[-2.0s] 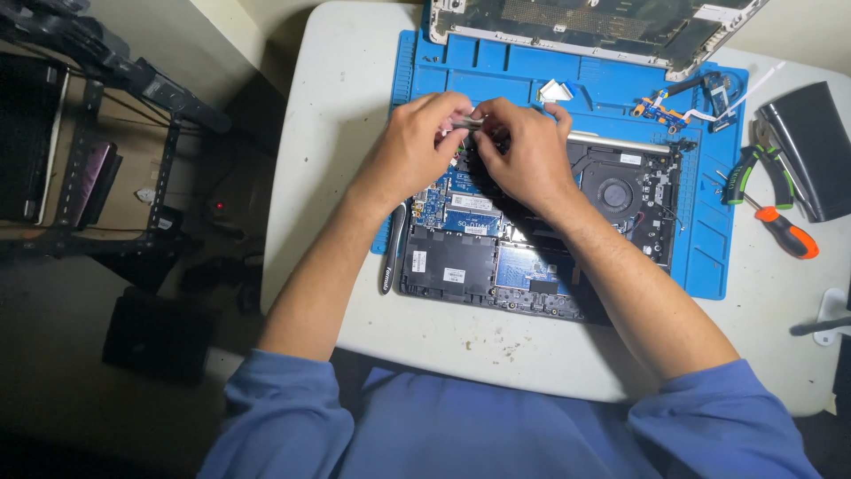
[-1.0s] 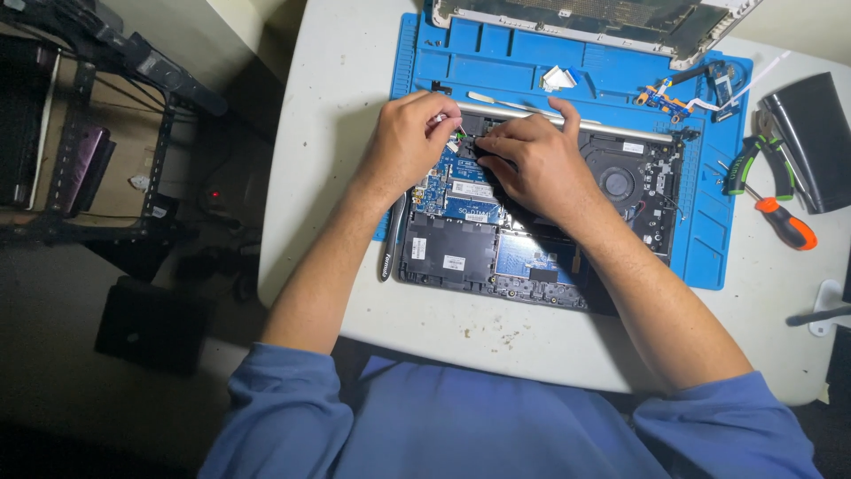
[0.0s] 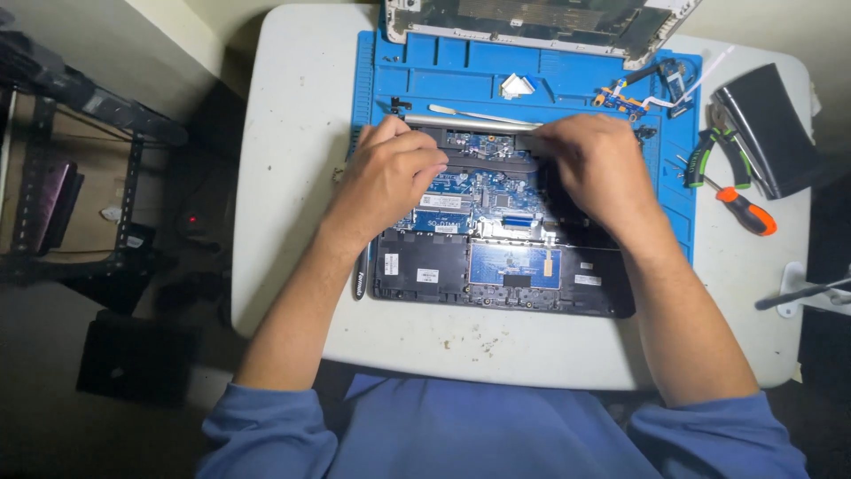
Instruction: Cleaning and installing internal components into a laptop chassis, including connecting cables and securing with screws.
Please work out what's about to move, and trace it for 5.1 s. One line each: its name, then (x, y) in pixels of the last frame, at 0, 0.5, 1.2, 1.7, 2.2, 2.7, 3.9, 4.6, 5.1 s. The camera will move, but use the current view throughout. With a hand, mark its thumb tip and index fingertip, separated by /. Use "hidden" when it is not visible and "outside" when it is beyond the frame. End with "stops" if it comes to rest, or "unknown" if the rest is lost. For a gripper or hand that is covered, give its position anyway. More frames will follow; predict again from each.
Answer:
blue-handled screwdriver with taped shaft: (338, 177) (338, 177) (338, 177) (338, 177) (351, 186) (512, 234) (520, 240) (520, 239) (520, 251)
left hand: (440, 166)/(443, 168) (452, 171)/(451, 175) (369, 244)/(351, 237) (332, 228)/(313, 222) (322, 240)/(329, 217) (472, 251)/(476, 244) (486, 259)/(491, 247) (482, 265)/(488, 250) (476, 278)/(485, 265)
right hand: (544, 140)/(532, 139) (578, 174)/(577, 156) (596, 179)/(590, 171) (611, 192)/(617, 220) (582, 225)/(587, 237) (563, 227)/(561, 225) (556, 231)/(566, 229) (589, 227)/(584, 231) (611, 214)/(609, 214)

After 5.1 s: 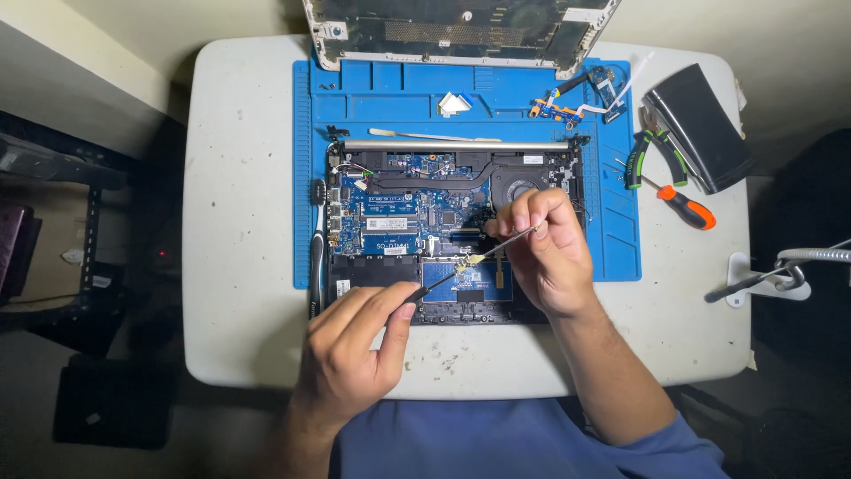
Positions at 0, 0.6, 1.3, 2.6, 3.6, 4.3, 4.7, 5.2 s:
blue-handled screwdriver with taped shaft: (456, 270) (457, 269) (439, 262) (309, 231) (299, 157) (327, 158) (338, 160) (346, 156)
left hand: (403, 304)/(413, 289) (402, 305)/(411, 290) (392, 289)/(396, 275) (261, 238)/(257, 240) (305, 145)/(297, 154) (339, 145)/(330, 147) (305, 132)/(322, 151) (309, 109)/(322, 133)
right hand: (535, 228)/(536, 227) (532, 225)/(530, 227) (512, 216)/(504, 217) (421, 257)/(424, 201) (374, 255)/(385, 193) stops

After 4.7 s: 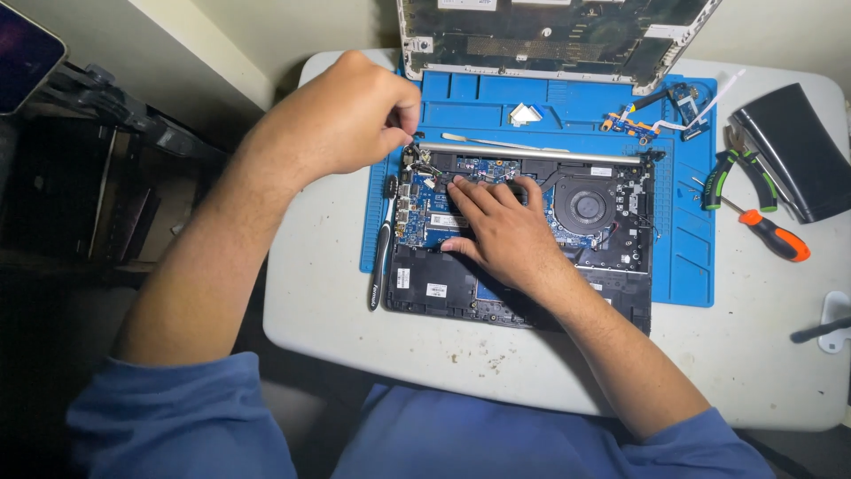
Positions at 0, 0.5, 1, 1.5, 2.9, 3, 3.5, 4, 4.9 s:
blue-handled screwdriver with taped shaft: (416, 153) (423, 151) (429, 155) (428, 157) (428, 161) (427, 157) (427, 164) (425, 161) (467, 225)
left hand: (392, 127)/(403, 144) (396, 108)/(405, 129) (434, 103)/(426, 128) (411, 108)/(416, 134) (426, 150)/(405, 130) (407, 123)/(412, 138) (442, 134)/(398, 121) (423, 143)/(389, 144) (431, 243)/(423, 228)
right hand: (441, 245)/(451, 185) (441, 247)/(452, 187) (443, 248)/(453, 188) (443, 252)/(452, 185) (445, 258)/(453, 186) (444, 258)/(451, 185) (444, 259)/(453, 186) (447, 258)/(453, 186) (494, 223)/(493, 217)

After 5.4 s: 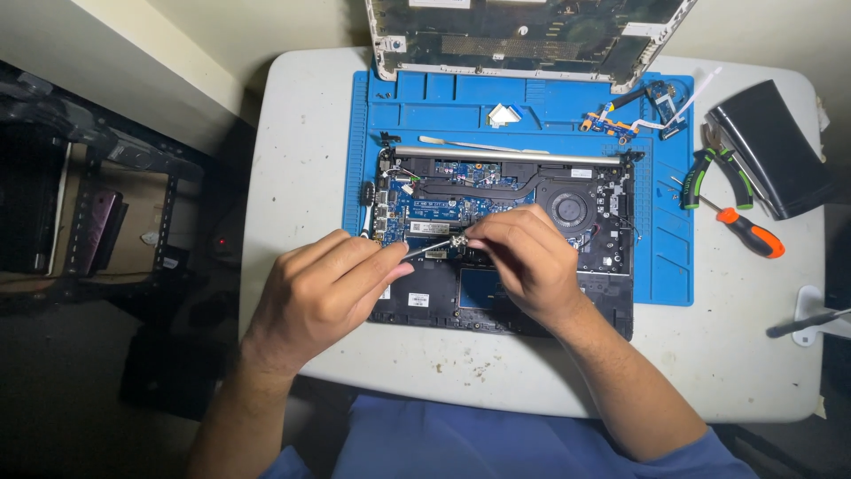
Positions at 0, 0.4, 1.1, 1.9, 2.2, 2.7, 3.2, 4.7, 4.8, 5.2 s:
blue-handled screwdriver with taped shaft: (445, 243) (445, 242) (455, 244) (446, 241) (453, 241) (449, 240) (424, 213) (440, 196) stops
left hand: (408, 263)/(401, 254) (409, 262)/(404, 251) (416, 268)/(410, 254) (396, 267)/(387, 257) (402, 268)/(394, 256) (401, 259)/(398, 255) (376, 232)/(384, 228) (397, 193)/(397, 193) stops
right hand: (471, 239)/(472, 235) (483, 232)/(473, 236) (494, 230)/(484, 238) (538, 199)/(538, 198) (532, 207)/(529, 209) (520, 208)/(518, 207) (532, 183)/(512, 179) (506, 193)/(505, 179) stops

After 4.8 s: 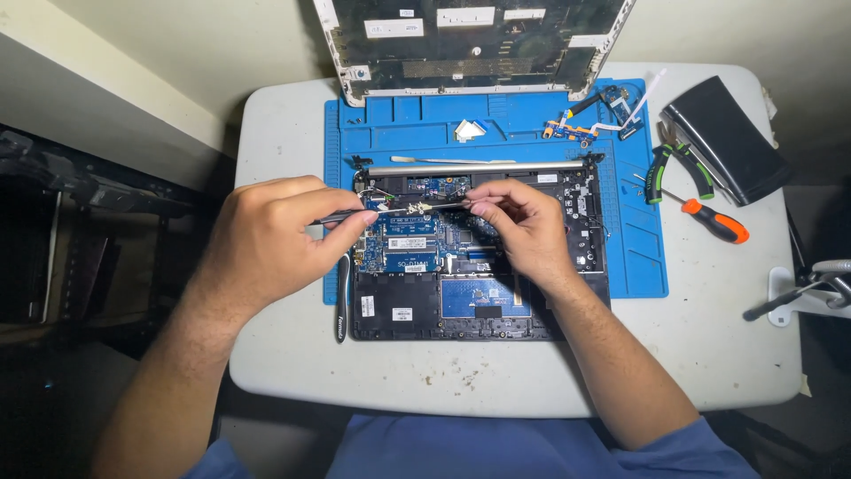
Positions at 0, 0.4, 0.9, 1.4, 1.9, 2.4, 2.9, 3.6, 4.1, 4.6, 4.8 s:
blue-handled screwdriver with taped shaft: (406, 209) (408, 210) (407, 213) (407, 220) (408, 221) (410, 228) (411, 229) (399, 222) (383, 198) (398, 199) (402, 202)
left hand: (360, 211)/(360, 211) (362, 215)/(362, 213) (362, 218)/(361, 216) (367, 232)/(356, 221) (370, 234)/(359, 223) (367, 243)/(355, 236) (369, 243)/(356, 239) (359, 234)/(353, 223) (359, 188)/(341, 206) (343, 184)/(357, 211) (383, 199)/(365, 203)
right hand: (471, 202)/(470, 190) (473, 199)/(472, 185) (469, 204)/(470, 195) (474, 207)/(472, 209) (482, 207)/(478, 210) (484, 207)/(484, 206) (480, 208)/(480, 208) (467, 220)/(476, 180) (458, 233)/(440, 205) (477, 235)/(434, 209) (455, 220)/(449, 208)

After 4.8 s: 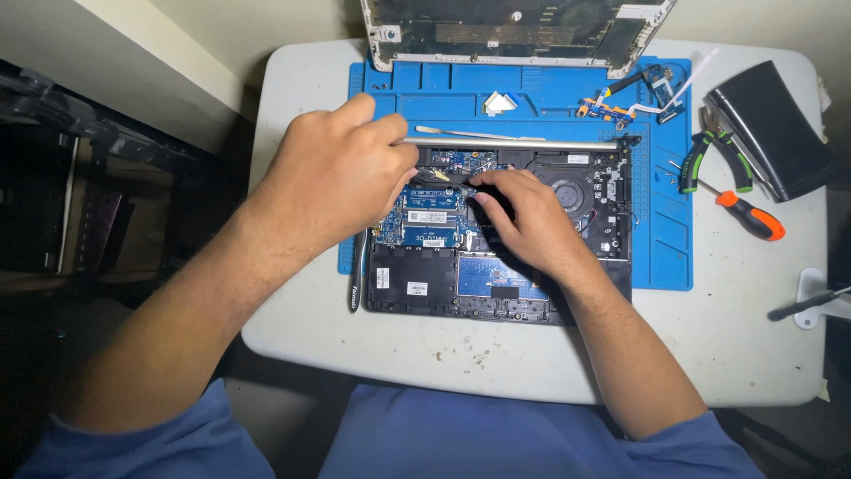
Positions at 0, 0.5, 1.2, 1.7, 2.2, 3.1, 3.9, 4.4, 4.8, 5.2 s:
blue-handled screwdriver with taped shaft: (428, 172) (435, 176) (435, 180) (433, 185) (437, 187) (419, 171) (430, 172) (428, 169) (429, 171) (435, 173)
left hand: (409, 167)/(390, 170) (402, 172)/(392, 171) (401, 175)/(390, 173) (403, 178)/(393, 178) (373, 167)/(382, 204) (410, 167)/(378, 177) (419, 168)/(390, 173) (413, 151)/(396, 163) stops
right hand: (480, 196)/(473, 183) (482, 189)/(487, 183) (486, 190)/(485, 182) (481, 198)/(480, 190) (477, 197)/(481, 195) (464, 225)/(469, 178) stops

